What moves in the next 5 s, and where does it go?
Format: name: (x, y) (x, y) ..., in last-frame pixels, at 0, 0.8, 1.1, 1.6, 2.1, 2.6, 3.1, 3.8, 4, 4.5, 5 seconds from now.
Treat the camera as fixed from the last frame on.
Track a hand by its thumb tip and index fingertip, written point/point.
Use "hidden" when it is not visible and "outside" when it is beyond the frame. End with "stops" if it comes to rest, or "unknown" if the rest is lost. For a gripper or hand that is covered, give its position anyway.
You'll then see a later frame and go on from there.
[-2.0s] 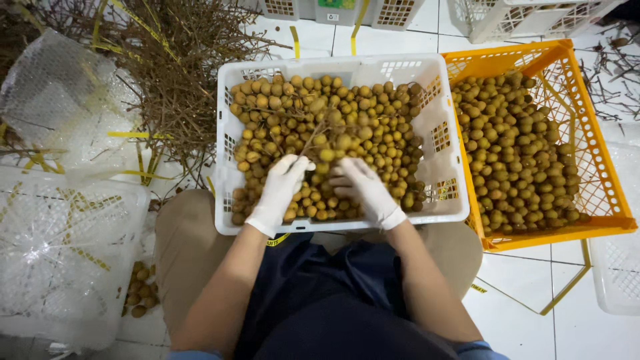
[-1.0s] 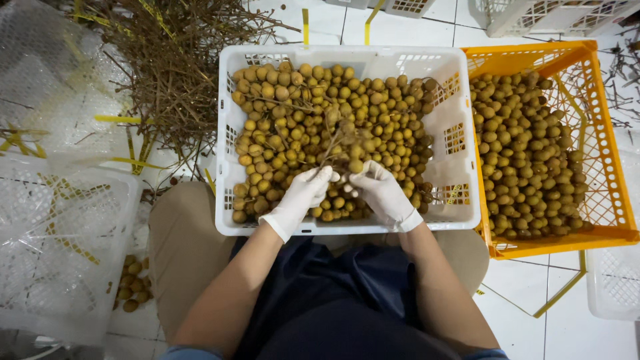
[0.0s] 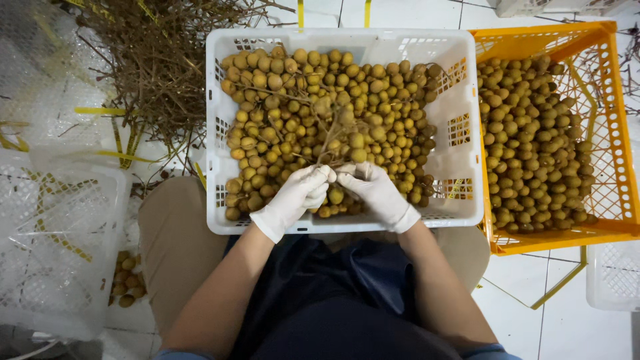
longan branch with fruit: (343, 135) (335, 135) (334, 131) (332, 130) (344, 136) (350, 150) (342, 141) (333, 131) (333, 130) (337, 134) (345, 142)
left hand: (329, 174)/(338, 184) (314, 169)/(324, 181) (315, 169)/(324, 179) (313, 171)/(322, 182) (324, 173)/(333, 188) (323, 176)/(324, 168) (333, 166)/(325, 162) (313, 160)/(319, 168) (313, 160)/(318, 169) (319, 163)/(322, 172) (324, 166)/(328, 178)
right hand: (337, 176)/(337, 173) (344, 185)/(331, 181) (348, 172)/(355, 175) (538, 152)/(542, 143) (348, 166)/(350, 166) (340, 188)/(338, 181) (345, 179)/(327, 173) (370, 164)/(371, 148) (359, 170)/(346, 154) (335, 176)/(347, 173) (526, 159)/(538, 157)

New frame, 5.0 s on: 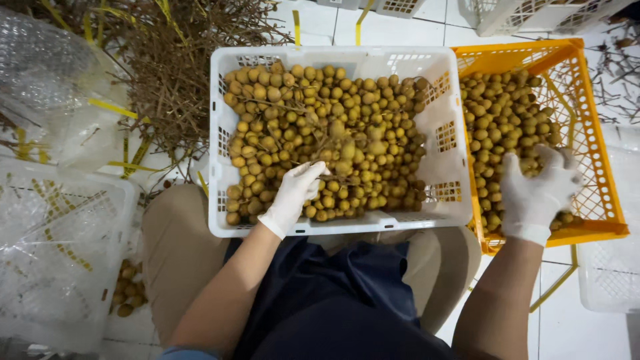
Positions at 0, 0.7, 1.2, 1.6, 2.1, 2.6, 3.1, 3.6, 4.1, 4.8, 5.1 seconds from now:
longan branch with fruit: (342, 147) (344, 147) (344, 147) (342, 146) (347, 146) (339, 145) (328, 148) (334, 151) (345, 158) (356, 161) (356, 160)
left hand: (323, 169)/(327, 181) (329, 171)/(335, 180) (326, 171)/(332, 180) (328, 174)/(333, 179) (341, 174)/(334, 170) (331, 167)/(326, 174) (312, 165)/(316, 172) (311, 167)/(308, 179) (318, 172)/(323, 183) (339, 185)/(335, 188) (338, 188)/(337, 189)
right hand: (509, 159)/(520, 157) (342, 180)/(355, 177) (362, 169)/(361, 166) (370, 167)/(367, 157) (367, 154)/(359, 174) (355, 174)/(353, 167) (337, 210)/(337, 198) (553, 164)/(558, 159) (381, 145)/(365, 142) (375, 148)/(375, 144) (401, 138)/(407, 140)

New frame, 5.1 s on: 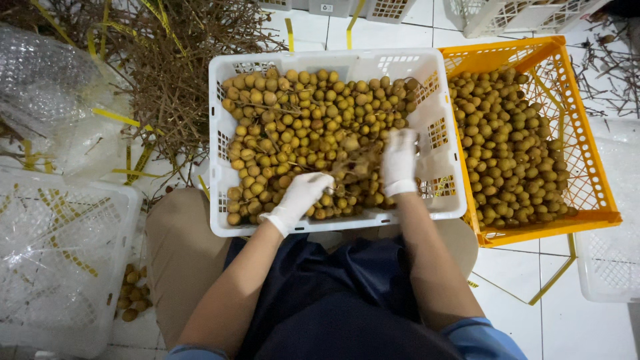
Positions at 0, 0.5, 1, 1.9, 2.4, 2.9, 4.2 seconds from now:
left hand: (336, 187)/(335, 189) (332, 187)/(334, 197) (335, 186)/(335, 187) (333, 183)/(331, 184) (332, 186)/(333, 187) (339, 180)/(333, 181) (337, 191)/(344, 172)
right hand: (395, 138)/(400, 139) (377, 148)/(364, 175) (385, 135)/(384, 150) (358, 170)/(353, 166) (369, 173)/(370, 167) (330, 174)/(333, 175) (372, 173)/(368, 175)

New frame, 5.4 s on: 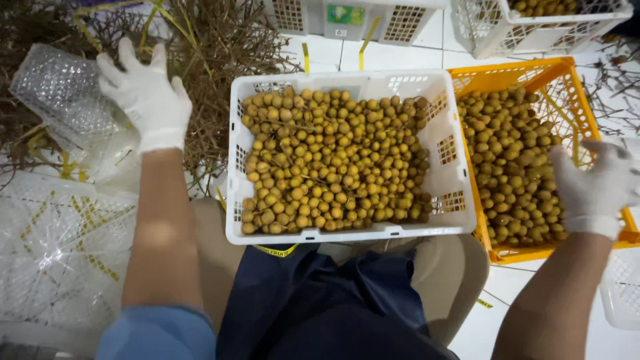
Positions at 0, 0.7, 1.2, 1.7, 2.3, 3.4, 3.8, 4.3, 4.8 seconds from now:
handful of longans: hidden hidden hidden (362, 167) (441, 156) (369, 179) (370, 178) (375, 178) (580, 168)
single blemished longan: hidden hidden hidden hidden hidden hidden (325, 173) (313, 171) (321, 173)
left hand: (173, 86)/(158, 51) (326, 194)/(318, 180) (324, 192)/(311, 172) (322, 190)/(314, 173) (326, 193)/(318, 177) (361, 207)/(354, 195) (327, 181)/(329, 171) (312, 178)/(316, 170) (321, 180)/(323, 173)
right hand: (563, 151)/(586, 148) (318, 180)/(343, 145) (325, 183)/(337, 153) (357, 157)/(356, 153) (455, 145)/(437, 141) (378, 165)/(362, 166) (386, 169)/(363, 166) (397, 165)/(371, 166) (568, 168)/(580, 173)

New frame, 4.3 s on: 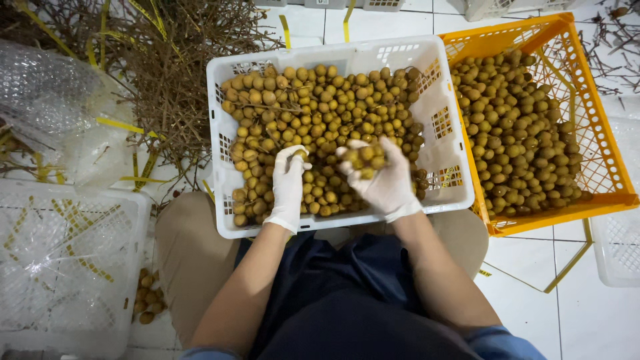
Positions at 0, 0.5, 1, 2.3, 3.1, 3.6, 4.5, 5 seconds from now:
handful of longans: (364, 159) (577, 133) hidden hidden hidden hidden hidden hidden
single blemished longan: (299, 155) (308, 156) (310, 158) (312, 159) (312, 158) (328, 163) (333, 159) (332, 159)
left hand: (299, 163)/(302, 154) (308, 164)/(311, 156) (311, 167)/(312, 157) (310, 168)/(314, 157) (321, 174)/(312, 144) (333, 180)/(328, 147) (334, 169)/(333, 162) (328, 161)/(329, 154)
right hand: (386, 144)/(359, 146) (564, 134)/(577, 138) (530, 154)/(564, 176) (524, 125)/(556, 124) (356, 159)/(361, 139) (327, 178)/(332, 164) (330, 172)/(335, 154) (328, 172)/(331, 157)

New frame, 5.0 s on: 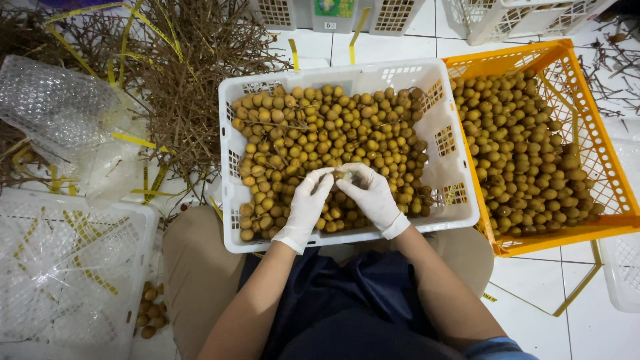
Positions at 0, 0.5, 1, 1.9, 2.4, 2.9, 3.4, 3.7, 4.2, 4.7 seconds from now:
single blemished longan: (339, 175) (338, 174) (337, 177) (321, 171) (116, 217) (112, 111) (161, 99) (189, 93) hidden hidden
left hand: (335, 177)/(336, 170) (337, 183)/(338, 174) (338, 183)/(340, 176) (326, 181)/(325, 168) (137, 223)/(133, 215) (129, 115)/(107, 107) (185, 107)/(181, 69) (186, 122)/(173, 75) (315, 181)/(313, 166) (316, 181)/(313, 174)
right hand: (335, 187)/(338, 173) (337, 188)/(339, 173) (335, 186)/(338, 175) (347, 177)/(345, 165) (353, 174)/(346, 171) (355, 172)/(347, 171) (355, 175)/(346, 174) (376, 176)/(381, 166) (371, 166)/(399, 148) (340, 180)/(369, 159)

